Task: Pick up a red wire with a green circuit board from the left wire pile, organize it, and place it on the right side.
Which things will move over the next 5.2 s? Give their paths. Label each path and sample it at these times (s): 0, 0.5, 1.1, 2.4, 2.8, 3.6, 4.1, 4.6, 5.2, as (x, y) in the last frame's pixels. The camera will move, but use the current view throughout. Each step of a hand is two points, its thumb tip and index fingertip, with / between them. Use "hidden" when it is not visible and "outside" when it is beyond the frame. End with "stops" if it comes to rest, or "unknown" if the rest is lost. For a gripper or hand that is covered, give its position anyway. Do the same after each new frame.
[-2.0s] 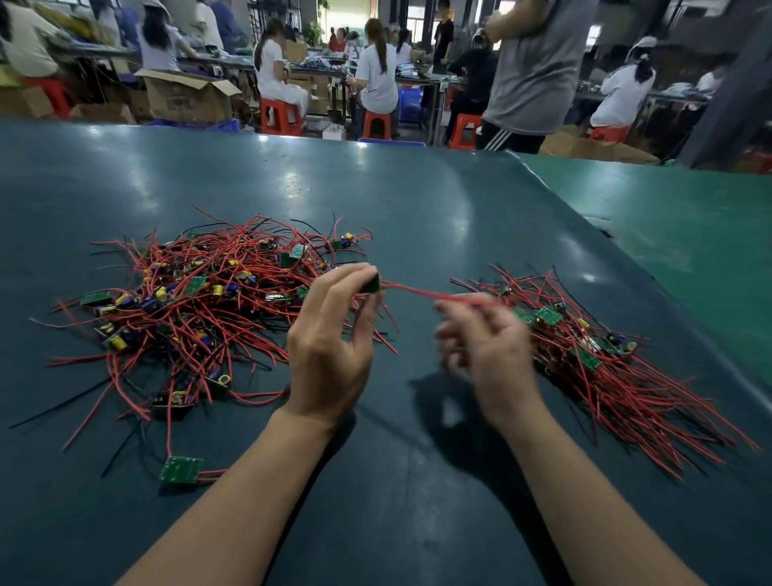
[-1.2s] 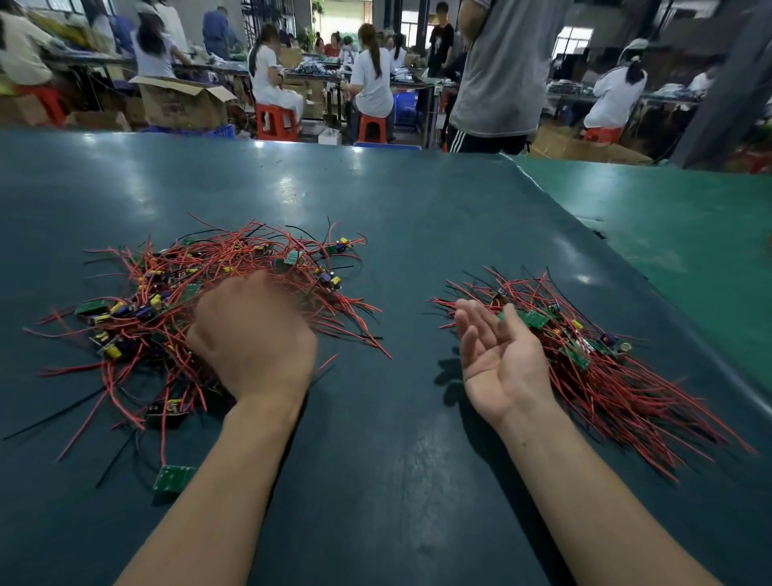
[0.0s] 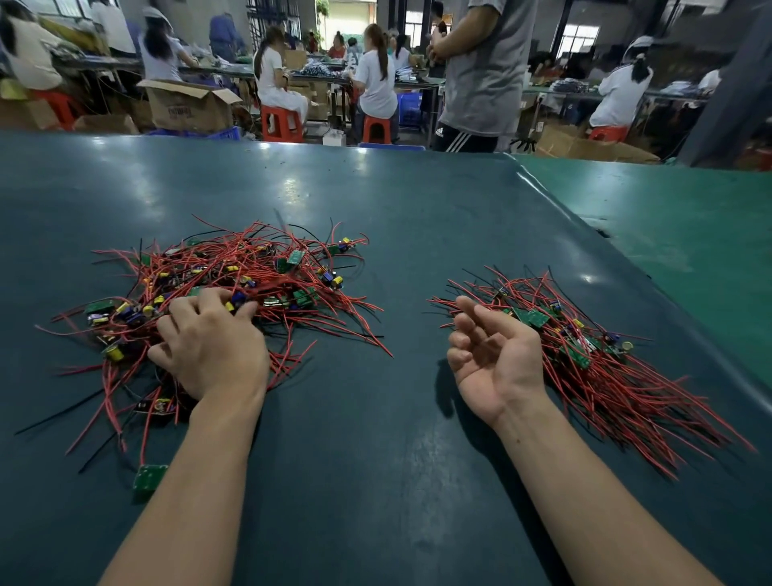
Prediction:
green circuit board with red wires: (236, 300) (286, 280) (400, 310) (399, 334) (394, 335) (412, 331) (411, 348) (408, 359) (395, 352)
left hand: (245, 301)/(217, 299) (292, 272)/(275, 252) (392, 319)/(393, 298) (399, 316)/(420, 319) (390, 311)/(403, 320) (405, 326)/(414, 327) (416, 338)/(422, 344) (408, 349)/(406, 359) (398, 349)/(404, 355)
right hand: (468, 309)/(452, 301) (456, 312)/(442, 306) (418, 306)/(414, 312) (452, 295)/(444, 301) (487, 273)/(449, 302) (450, 312)/(445, 282) (419, 325)/(411, 328) (455, 295)/(463, 305) (488, 280)/(466, 297)

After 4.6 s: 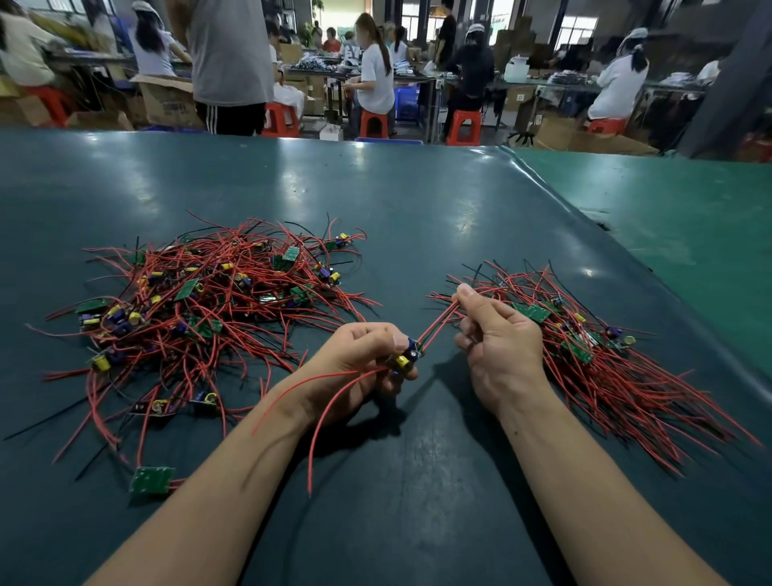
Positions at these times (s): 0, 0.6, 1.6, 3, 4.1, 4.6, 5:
green circuit board with red wires: (407, 356) (393, 349) (395, 361) (400, 315) (376, 303) (399, 317) (541, 316)
left hand: (407, 346)/(405, 356) (396, 346)/(403, 352) (404, 358)/(388, 360) (395, 305)/(391, 321) (379, 292)/(367, 323) (395, 296)/(387, 333) (367, 298)/(353, 330)
right hand: (455, 290)/(463, 300) (488, 274)/(466, 292) (477, 281)/(486, 302) (405, 314)/(402, 313) (388, 329)/(393, 316) (406, 311)/(396, 334) (517, 284)/(491, 307)

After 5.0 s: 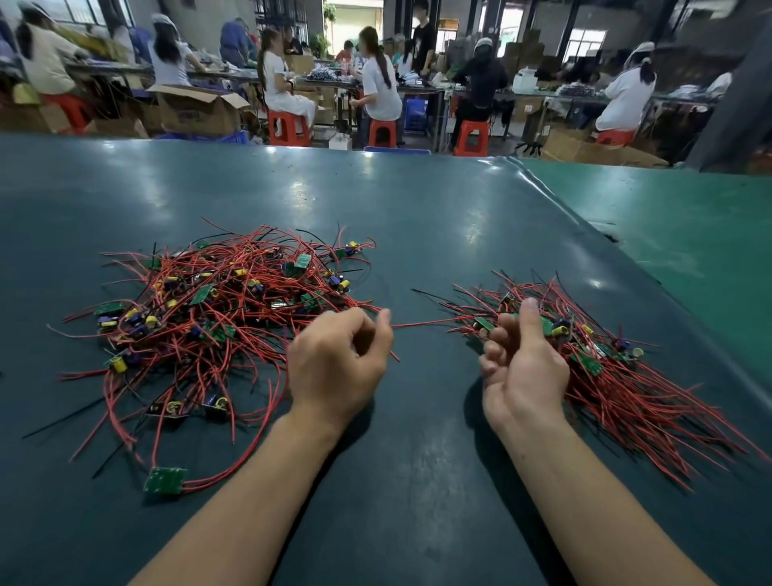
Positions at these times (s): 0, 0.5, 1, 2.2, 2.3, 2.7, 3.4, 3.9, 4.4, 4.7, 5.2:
green circuit board with red wires: (549, 327) (583, 337) stops
green circuit board with red wires: hidden hidden (263, 296) (419, 325) (418, 324) (413, 328) (409, 321) (412, 317) (399, 310) (365, 293) (365, 295)
left hand: (377, 306)/(363, 337) (293, 329)/(293, 320) (286, 327)/(277, 309) (408, 336)/(401, 316) (411, 337)/(407, 319) (415, 341)/(408, 325) (414, 331)/(401, 313) (413, 327)/(402, 310) (397, 321)/(390, 306) (370, 305)/(362, 292) (362, 292)/(368, 286)
right hand: (525, 295)/(499, 317) (483, 296)/(462, 323) (462, 302)/(445, 329) (431, 312)/(424, 314) (428, 319)/(420, 317) (419, 327)/(413, 320) (428, 318)/(429, 322) (472, 296)/(468, 308) (513, 294)/(509, 311) (553, 297)/(552, 312) (508, 306)/(503, 295)

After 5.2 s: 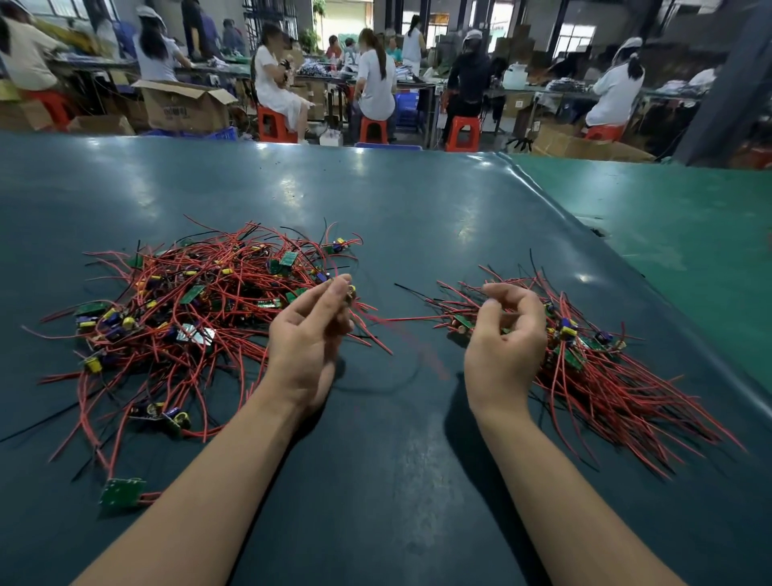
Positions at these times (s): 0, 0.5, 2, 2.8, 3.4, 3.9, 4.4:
green circuit board with red wires: (349, 291) (399, 348) (392, 360) (379, 336) (531, 290) (522, 305) (522, 305)
left hand: (345, 288)/(352, 282) (400, 328)/(407, 338) (401, 342)/(398, 356) (395, 321)/(403, 332) (344, 282)/(367, 301) (285, 308)/(251, 280) (268, 295)/(259, 293)
right hand: (492, 300)/(487, 290) (403, 320)/(391, 334) (400, 320)/(393, 335) (423, 294)/(410, 345) (499, 276)/(489, 287) (430, 312)/(418, 327) (420, 318)/(413, 327)

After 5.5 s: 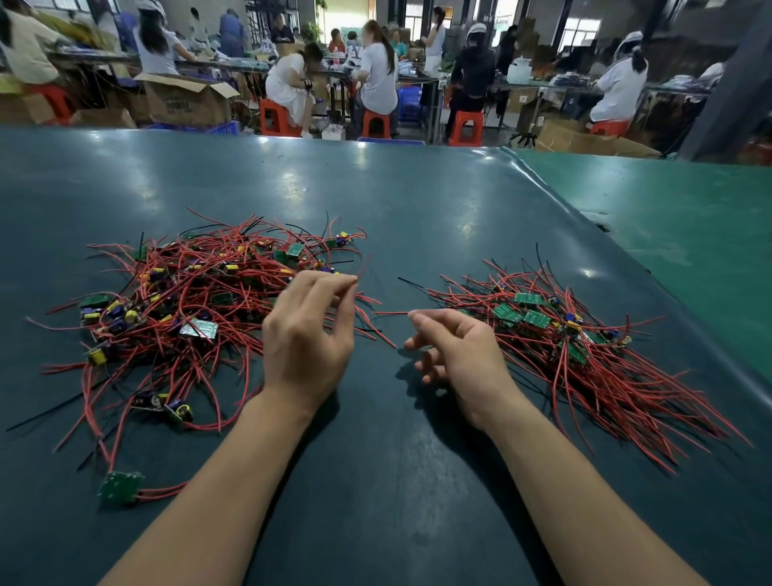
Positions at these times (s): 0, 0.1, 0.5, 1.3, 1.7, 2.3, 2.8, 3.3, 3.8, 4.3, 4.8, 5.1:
green circuit board with red wires: (330, 317) (361, 328) (430, 315) (380, 310) (407, 308) (367, 289) (421, 300) (415, 311) (403, 307) (410, 321) (410, 331) (410, 337)
left hand: (351, 288)/(353, 284) (386, 310)/(390, 304) (388, 300)/(383, 327) (368, 291)/(368, 298) (406, 320)/(412, 307) (364, 290)/(369, 289) (385, 314)/(406, 305) (402, 327)/(408, 305) (385, 294)/(393, 297) (415, 316)/(409, 333) (413, 327)/(389, 348) (412, 335)/(385, 349)
right hand: (408, 322)/(406, 315) (393, 341)/(393, 306) (431, 300)/(442, 291) (393, 322)/(390, 302) (419, 304)/(417, 310) (395, 347)/(376, 330) (430, 294)/(423, 304) (424, 301)/(416, 314) (422, 299)/(407, 311) (433, 297)/(415, 302) (491, 282)/(473, 296) (489, 282)/(474, 299)

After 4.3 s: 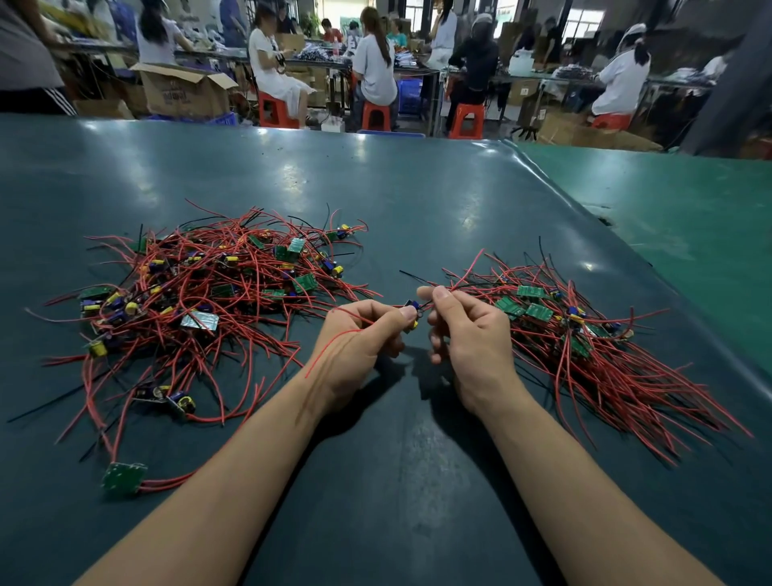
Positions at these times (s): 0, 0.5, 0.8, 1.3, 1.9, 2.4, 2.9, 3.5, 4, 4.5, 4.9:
green circuit board with red wires: (411, 314) (412, 324) (411, 330) (398, 320) (406, 320) (406, 307) (359, 278) (406, 338) (401, 335) (410, 331) (407, 329)
left hand: (416, 309)/(411, 326) (415, 320)/(390, 341) (413, 328)/(387, 342) (399, 317)/(391, 332) (410, 320)/(388, 338) (406, 307)/(389, 322) (359, 280)/(365, 276) (420, 321)/(426, 334) (416, 318)/(426, 336) (421, 323)/(426, 336) (422, 334)/(426, 345)
right hand: (435, 290)/(416, 295) (493, 276)/(475, 290) (491, 275)/(476, 292) (488, 286)/(482, 277) (462, 281)/(441, 287) (511, 283)/(488, 287) (497, 293)/(463, 282) (417, 301)/(398, 313) (429, 296)/(433, 308) (419, 303)/(408, 315) (412, 305)/(403, 326)

